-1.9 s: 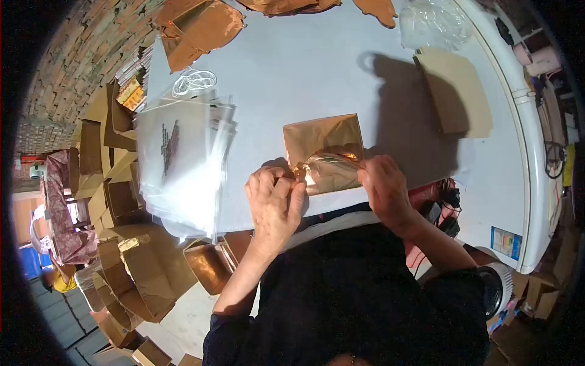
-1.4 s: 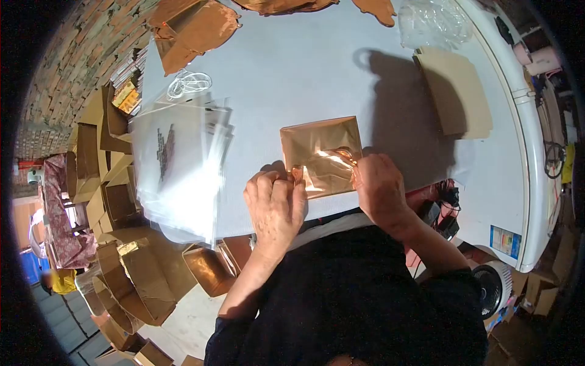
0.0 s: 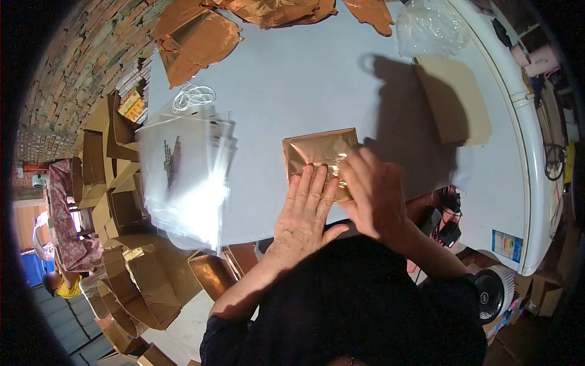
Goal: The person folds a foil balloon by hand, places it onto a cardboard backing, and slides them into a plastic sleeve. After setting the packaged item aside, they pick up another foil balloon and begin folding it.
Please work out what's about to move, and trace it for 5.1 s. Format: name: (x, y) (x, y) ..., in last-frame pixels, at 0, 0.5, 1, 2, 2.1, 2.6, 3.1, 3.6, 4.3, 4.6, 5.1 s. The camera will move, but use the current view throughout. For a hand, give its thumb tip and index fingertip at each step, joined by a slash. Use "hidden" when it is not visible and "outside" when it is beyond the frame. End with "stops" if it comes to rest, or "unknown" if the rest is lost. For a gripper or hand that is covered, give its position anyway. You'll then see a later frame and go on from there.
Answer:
folded copper foil balloon: (321, 160) (322, 161) (320, 171) (325, 169) (325, 169) (327, 172) (330, 179) (335, 191) (337, 194) stops
left hand: (348, 229)/(333, 178) (344, 226)/(332, 179) (338, 233)/(337, 189) (321, 209)/(334, 185) (320, 209)/(333, 185) (338, 226)/(337, 182) (338, 227)/(336, 188) (328, 228)/(339, 196) (323, 227)/(341, 201) (327, 222)/(341, 203) (325, 227)/(342, 201)
right hand: (342, 202)/(349, 170) (339, 220)/(342, 171) (342, 175)/(335, 141) (342, 165)/(322, 142) (358, 158)/(340, 138) (356, 141)/(359, 135) (352, 146)/(356, 142) (363, 164)/(363, 161) (417, 93)/(427, 60) (415, 91)/(422, 61) (440, 74)/(440, 64)

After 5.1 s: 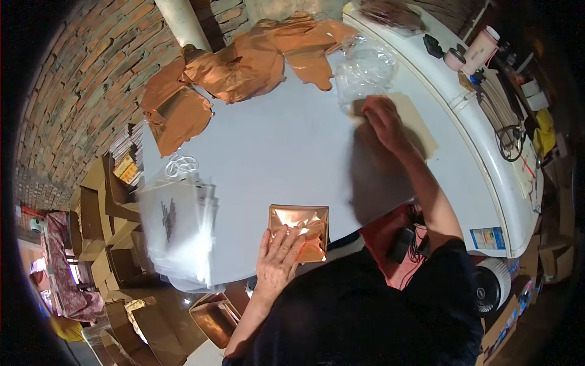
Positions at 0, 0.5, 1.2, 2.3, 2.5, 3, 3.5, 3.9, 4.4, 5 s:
folded copper foil balloon: (300, 232) (296, 232) (296, 231) (298, 232) (302, 240) (287, 248) (276, 265) (263, 266) (264, 265) (261, 261)
tan cardboard backing card: (402, 130) (400, 135) (393, 146) (311, 135) (288, 179) (283, 180) (283, 180) (279, 180) (285, 190) (277, 194)
left hand: (295, 259)/(303, 235) (292, 256)/(297, 236) (292, 256)/(298, 235) (291, 258)/(297, 237) (291, 263)/(299, 245) (263, 268)/(264, 260) (252, 279)/(255, 283) (238, 280)/(245, 284) (240, 278)/(246, 283) (237, 275)/(241, 283)
right hand: (368, 113)/(367, 105) (356, 109)/(360, 104) (366, 152)/(364, 130) (241, 140)/(230, 125) (230, 167)/(226, 149) (388, 202)/(397, 202) (310, 181)/(301, 157) (293, 200)/(282, 176) (281, 158)/(278, 151) (267, 165)/(259, 162)

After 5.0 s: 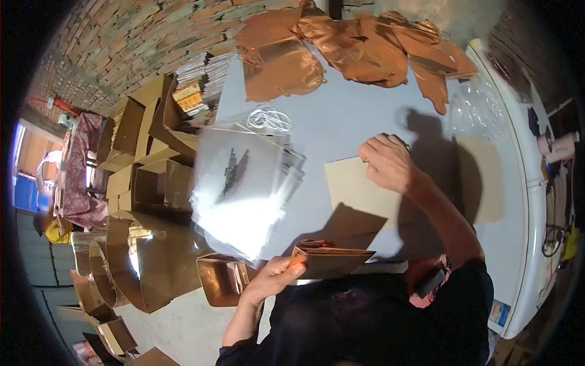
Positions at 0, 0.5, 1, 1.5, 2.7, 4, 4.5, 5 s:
folded copper foil balloon: (332, 259) (323, 258) (319, 261) (334, 269) (332, 269) (345, 271) (341, 271) (347, 271)
coiled white string: (269, 120) (260, 120) (285, 116) (403, 176) (359, 159) (378, 179) (371, 178) (381, 189)
left hand: (302, 265)/(299, 273) (294, 265)/(293, 273) (288, 267)/(289, 276) (305, 275)/(306, 280) (303, 276)/(308, 279) (316, 276)/(315, 281) (314, 277)/(319, 276) (323, 272)/(314, 284)
right hand: (374, 164)/(368, 157) (273, 121)/(258, 116) (293, 109)/(293, 108) (426, 186)/(427, 183) (374, 163)/(375, 156) (396, 184)/(399, 169) (384, 181)/(387, 177) (395, 192)/(392, 180)

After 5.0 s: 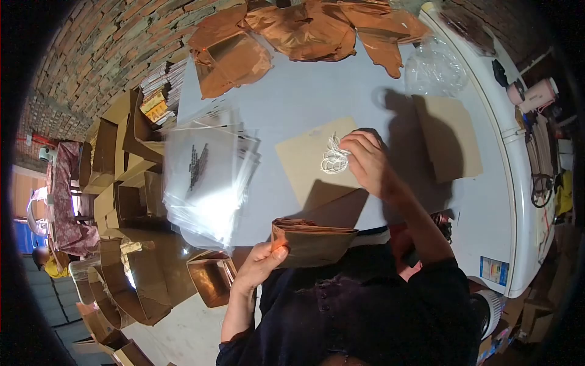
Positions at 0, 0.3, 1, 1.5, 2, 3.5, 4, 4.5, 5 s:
folded copper foil balloon: (313, 243) (316, 242) (338, 210) (341, 192) (332, 163) (334, 163) (335, 162) (342, 202) (343, 203)
tan cardboard backing card: (321, 164) (321, 164) (321, 164) (321, 164) (321, 164) (321, 164) (321, 164) (337, 201) (336, 203)
left hand: (286, 247)/(282, 261) (287, 249)/(294, 250) (321, 196)/(323, 204) (329, 169)/(329, 170) (302, 149)/(306, 151) (351, 182)/(342, 150) (351, 183)/(344, 148) (354, 227)/(355, 194) (346, 217)/(354, 192)
right hand: (350, 158)/(344, 146) (335, 164)/(330, 150) (335, 178)/(328, 166) (346, 152)/(349, 153) (338, 125)/(343, 128) (335, 145)/(333, 124) (340, 146)/(337, 123) (356, 192)/(358, 166) (369, 227)/(374, 200)

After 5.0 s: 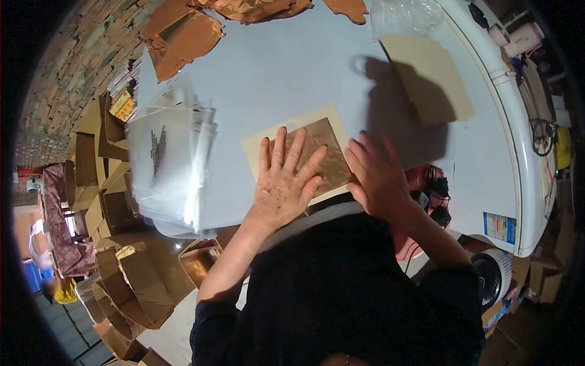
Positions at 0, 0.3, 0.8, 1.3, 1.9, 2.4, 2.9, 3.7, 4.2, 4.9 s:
folded copper foil balloon: (313, 161) (312, 163) (312, 162) (327, 184) (327, 185) (332, 182) (329, 179) (347, 166) (351, 170) (360, 167)
tan cardboard backing card: (303, 161) (306, 164) (303, 173) (313, 195) (312, 189) (314, 187) (308, 185) (326, 171) (351, 170) (364, 163)
clear plastic sleeve: (166, 163) (166, 163) (166, 163) (166, 163) (166, 163) (166, 163) (165, 155) (217, 112) (292, 112) (291, 126)
left hand: (320, 178)/(324, 147) (318, 177)/(323, 148) (317, 177)/(321, 147) (292, 170)/(293, 135) (320, 164)/(328, 137) (281, 143)/(273, 109) (176, 158)/(168, 156) (200, 125)/(198, 127) (298, 131)/(294, 131) (291, 146)/(285, 139)
right hand: (350, 187)/(349, 153) (336, 221)/(332, 209) (319, 182)/(304, 179) (344, 207)/(334, 194) (337, 210)/(338, 195) (341, 205)/(350, 187) (345, 196)/(337, 187) (358, 187)/(356, 169) (366, 194)/(365, 177) (372, 190)/(370, 171)

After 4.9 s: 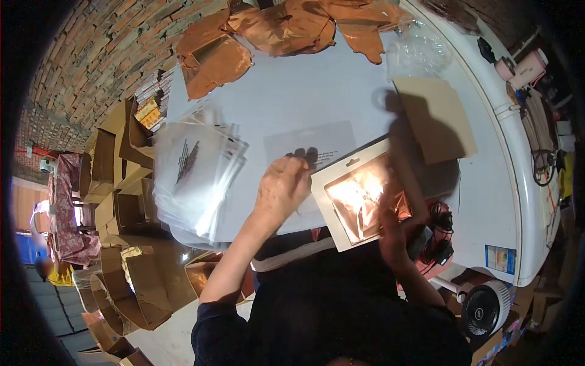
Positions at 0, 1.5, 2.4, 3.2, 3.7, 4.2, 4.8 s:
folded copper foil balloon: (367, 199) (349, 213) (352, 213) (359, 207) (344, 215) (332, 217) (321, 220)
tan cardboard backing card: (368, 195) (352, 206) (353, 204) (356, 202) (345, 208) (339, 210) (327, 208)
clear plastic sleeve: (309, 157) (294, 164) (290, 168) (293, 171) (287, 173) (282, 176) (278, 172)
left hand: (308, 176)/(303, 170) (336, 156)/(325, 163) (335, 146)/(327, 147) (338, 149)/(329, 147) (334, 159)/(330, 154) (327, 166)/(323, 160) (312, 173)/(305, 162)
right hand: (377, 220)/(377, 203) (368, 214)/(361, 213) (371, 211)/(364, 209) (374, 200)/(368, 195) (359, 213)/(354, 208) (352, 216)/(348, 207) (339, 227)/(334, 213)

